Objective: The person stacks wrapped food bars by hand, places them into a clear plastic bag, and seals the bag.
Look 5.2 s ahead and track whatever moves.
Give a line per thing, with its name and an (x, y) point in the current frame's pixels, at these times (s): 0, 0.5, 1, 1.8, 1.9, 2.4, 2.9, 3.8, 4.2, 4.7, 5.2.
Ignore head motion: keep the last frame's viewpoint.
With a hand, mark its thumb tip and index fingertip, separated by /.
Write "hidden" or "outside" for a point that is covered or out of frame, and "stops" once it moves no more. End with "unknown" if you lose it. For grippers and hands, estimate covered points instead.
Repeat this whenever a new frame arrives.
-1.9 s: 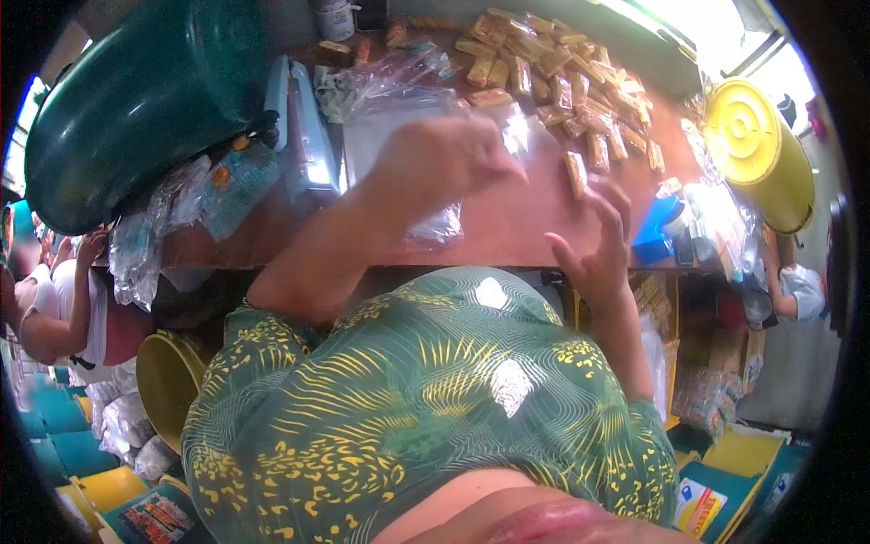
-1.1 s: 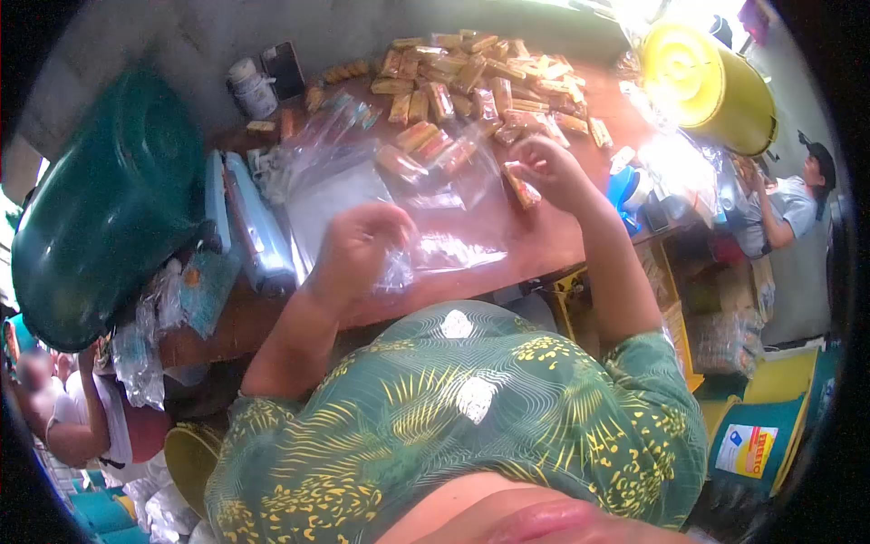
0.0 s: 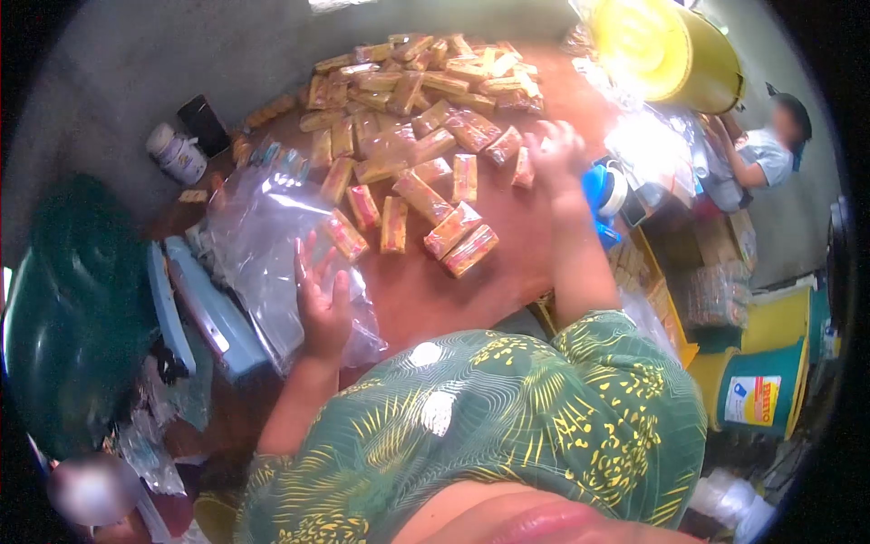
clear plastic bag: (279, 238) (272, 242) (260, 241) (264, 244) (265, 245) (284, 247) (318, 277) (305, 268) (328, 285) (333, 274) (347, 271)
stack of wrapped food bars: (473, 131) (473, 131) (465, 123) (424, 144) (424, 141) (429, 203) (402, 306) (390, 287) (422, 302) (426, 307) (440, 300)
left hand: (342, 274)/(299, 237) (340, 275)/(296, 238) (335, 275)/(290, 239) (333, 273)/(299, 241) (333, 272)/(301, 239) (347, 278)/(336, 247) (406, 332)/(380, 291) (395, 314)/(359, 286) (419, 350)/(371, 289) (434, 359)/(389, 284) (443, 351)/(402, 275)
right hand: (529, 134)/(541, 121) (525, 144)/(534, 132) (462, 147)/(471, 124) (427, 158)/(425, 130) (419, 157)/(426, 131) (432, 218)/(443, 183) (480, 282)/(475, 271) (433, 217)/(430, 191) (427, 286)/(426, 264) (433, 282)/(437, 250) (485, 235)/(485, 223)

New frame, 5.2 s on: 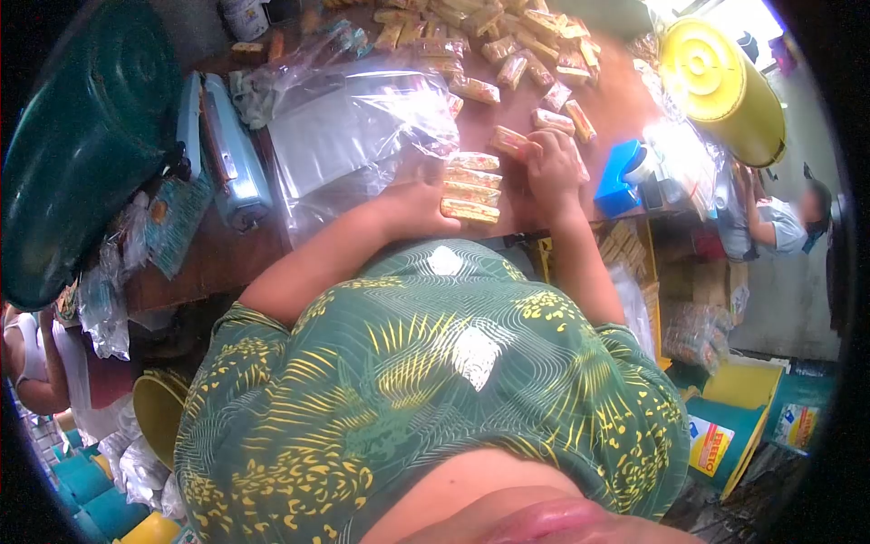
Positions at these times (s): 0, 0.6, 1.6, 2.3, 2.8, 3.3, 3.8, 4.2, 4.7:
clear plastic bag: (394, 129) (415, 129) (419, 118) (384, 28) (490, 133) (454, 146) (464, 130) (472, 142) (486, 166)
stack of wrapped food bars: (472, 188) (483, 195) (477, 186) (490, 171) (506, 216) (505, 185) (481, 176) (477, 165) (457, 141)
left hand: (465, 232)/(442, 154) (471, 232)/(468, 186) (466, 225)/(465, 177) (356, 79)/(368, 61) (476, 180)/(496, 155) (483, 212)/(490, 181) (454, 208)/(467, 178) (473, 225)/(491, 209) (520, 279)/(560, 253)
right hand: (526, 150)/(528, 140) (510, 153)/(514, 145) (470, 227)/(483, 159) (482, 202)/(515, 152) (492, 252)/(520, 189) (491, 215)/(524, 174) (518, 207)/(522, 187) (483, 240)/(489, 231) (476, 174)/(475, 152)

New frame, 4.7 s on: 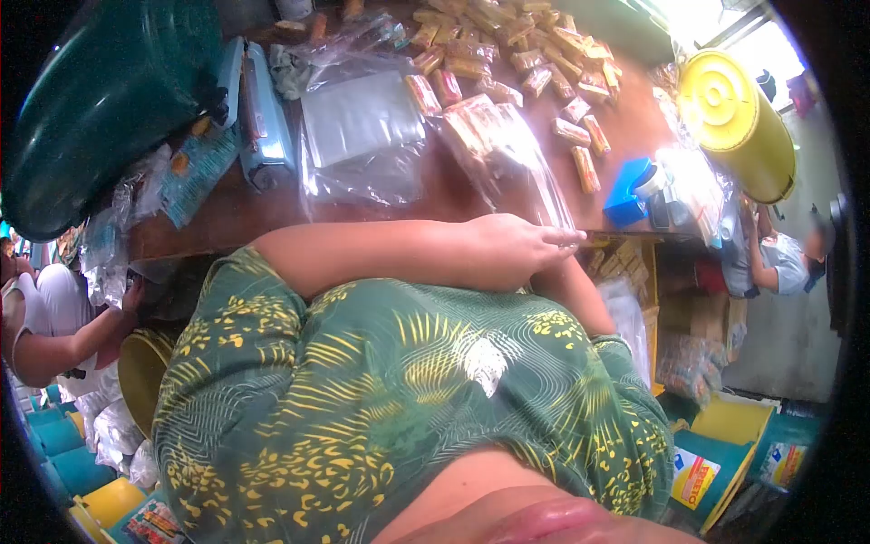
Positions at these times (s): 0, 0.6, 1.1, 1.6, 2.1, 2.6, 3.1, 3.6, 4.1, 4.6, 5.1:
clear plastic bag: (503, 160) (359, 116) (391, 121) stops
stack of wrapped food bars: (478, 131) (331, 98) (319, 97) stops
bunch of three wrapped food bars: hidden (471, 59) (471, 59) (471, 59) (471, 59) (487, 98) (487, 99) (486, 99) (489, 98) (487, 100) (494, 94)
left hand: (525, 269)/(565, 248) (347, 158)/(355, 123) (455, 16)/(451, 5) (455, 10)/outside (453, 62)/(436, 42) (451, 34)/(427, 28) (432, 9)/outside (442, 30)/(435, 35) (434, 54)/(426, 39) (427, 96)/(420, 95) (426, 120)/(415, 95)
right hand: (492, 171)/(493, 150) (416, 180)/(393, 157) (506, 105)/(508, 98) (518, 99)/(517, 100) (515, 97)/(513, 99) (514, 95)/(512, 99) (517, 96)/(513, 100) (518, 96)/(514, 99) (521, 92)/(517, 96) (520, 93)/(514, 97) (503, 117)/(503, 107)

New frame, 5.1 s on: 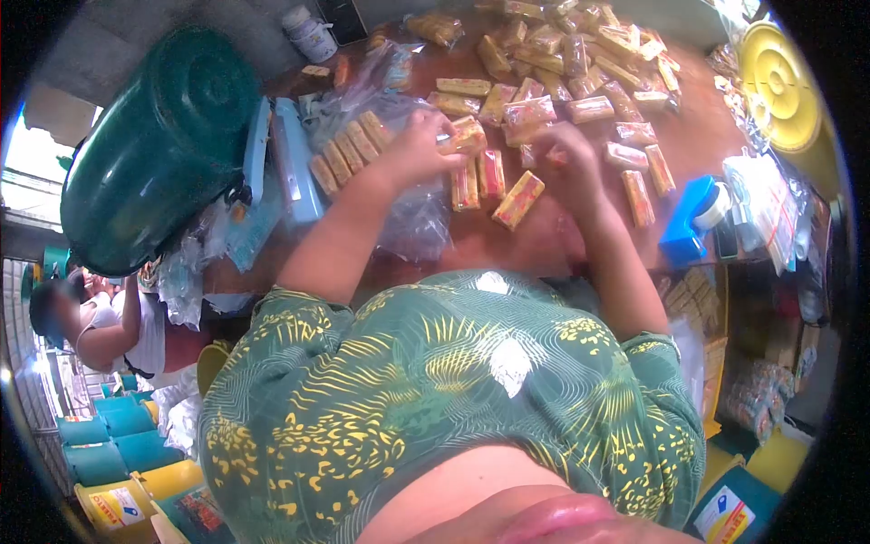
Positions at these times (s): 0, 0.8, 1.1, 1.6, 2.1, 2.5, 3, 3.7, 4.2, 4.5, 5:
stack of wrapped food bars: (462, 136) (492, 238) (501, 225) (498, 215) (496, 213) (494, 212) (490, 216) (488, 221) (486, 219) (478, 207) (492, 249)
bunch of three wrapped food bars: (529, 120) (529, 120) (529, 120) (529, 120) (529, 120) (529, 120) (514, 100) (477, 106) (519, 93) (541, 84) (549, 200)
left hand: (460, 158)/(447, 130) (482, 261)/(482, 213) (494, 252)/(498, 209) (490, 244)/(493, 200) (488, 245)/(492, 201) (490, 244)/(490, 201) (487, 243)/(487, 201) (488, 249)/(485, 206) (486, 244)/(482, 197) (485, 233)/(473, 178) (487, 268)/(494, 209)
right hand: (533, 153)/(531, 142) (485, 175)/(501, 164) (579, 117)/(591, 114) (563, 82)/(567, 73) (554, 50)/(563, 42) (542, 87)/(552, 81) (520, 86)/(528, 81) (470, 108)/(497, 95) (537, 82)/(536, 75) (560, 111)/(553, 86) (554, 214)/(579, 182)

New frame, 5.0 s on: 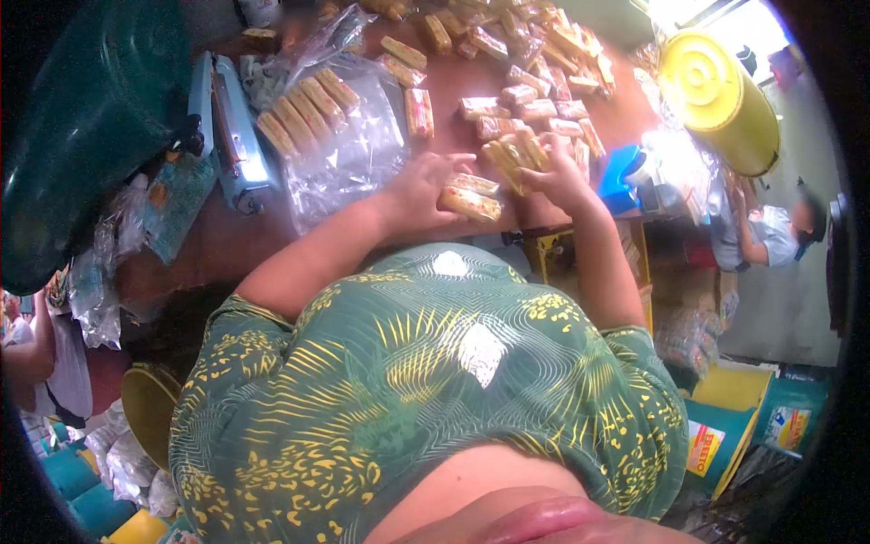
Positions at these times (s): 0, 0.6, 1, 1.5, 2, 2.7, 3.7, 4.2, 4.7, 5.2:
clear plastic bag: (330, 143) (330, 143) (330, 143) (338, 143) (339, 142) (342, 146) (355, 142) (354, 144) (351, 144) (418, 94)
stack of wrapped food bars: (307, 112) (307, 112) (307, 112) (307, 112) (307, 112) (307, 112) (315, 124) (313, 128) (310, 128) (415, 141)
stack of wrapped food bars: (470, 199) (475, 181) (472, 181) (441, 217) (387, 252) (385, 166) (373, 149) (367, 141) (361, 152) (426, 107)
bunch of three wrapped food bars: (514, 156) (478, 162) (471, 158) (428, 202) (370, 234) hidden hidden hidden hidden hidden
left hand: (462, 220)/(469, 161) (463, 219)/(466, 134) (473, 202)/(478, 152) (330, 202)/(330, 192) (337, 205)/(344, 182) (375, 216)/(386, 164) (424, 207)/(442, 157) (389, 179)/(405, 129) (426, 235)/(438, 210) (395, 82)/(358, 63)
right hand: (515, 170)/(533, 144) (469, 206)/(484, 149) (467, 225)/(478, 155) (456, 260)/(443, 184) (415, 297)/(384, 221) (394, 198)/(399, 150) (423, 161)/(408, 154) (397, 177)/(398, 165) (404, 181)/(394, 149) (506, 81)/(506, 67)

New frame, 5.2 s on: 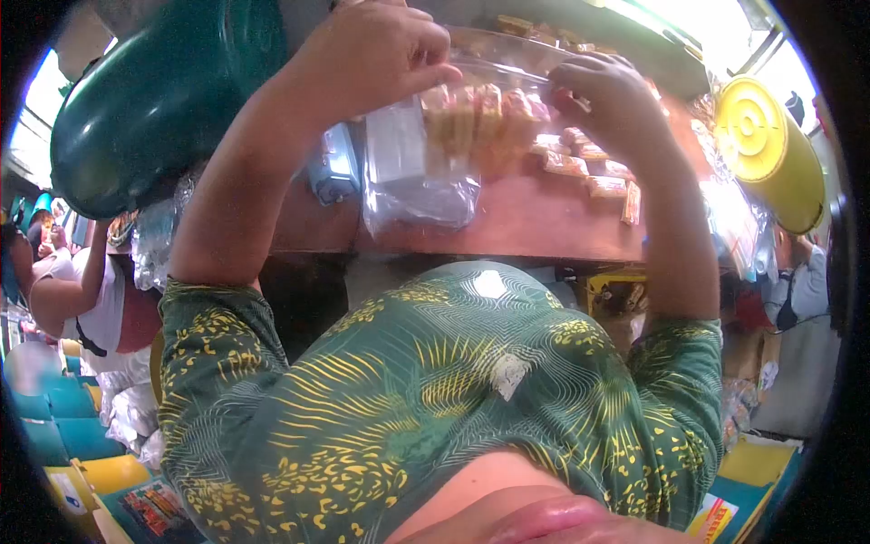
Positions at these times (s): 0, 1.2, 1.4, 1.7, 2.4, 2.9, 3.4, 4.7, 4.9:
clear plastic bag: (483, 109) (564, 200) (561, 206) (549, 247) (558, 223) (565, 195) (571, 204) (554, 201) (553, 208)
stack of wrapped food bars: (476, 150) (551, 224) (547, 232) (548, 234) (548, 238) (565, 216) hidden (552, 212) (552, 217)
stack of wrapped food bars: (483, 109) (564, 200) (555, 216) (555, 216) (556, 216) (564, 201) hidden (554, 200) (553, 207)
left hand: (458, 83)/(430, 65) (542, 177)/(554, 152) (552, 197)/(567, 180) (559, 247)/(591, 237) (533, 179)/(545, 149) (558, 197)/(573, 178) (573, 196)/(587, 169) (555, 183)/(569, 174) (556, 186)/(558, 170)
right hand: (552, 95)/(553, 84) (599, 195)/(592, 180) (589, 200)/(586, 188) (563, 212)/(551, 191) (575, 211)/(573, 204) (570, 195)/(569, 173) (573, 206)/(597, 165) (581, 192)/(575, 182) (573, 193)/(577, 185)

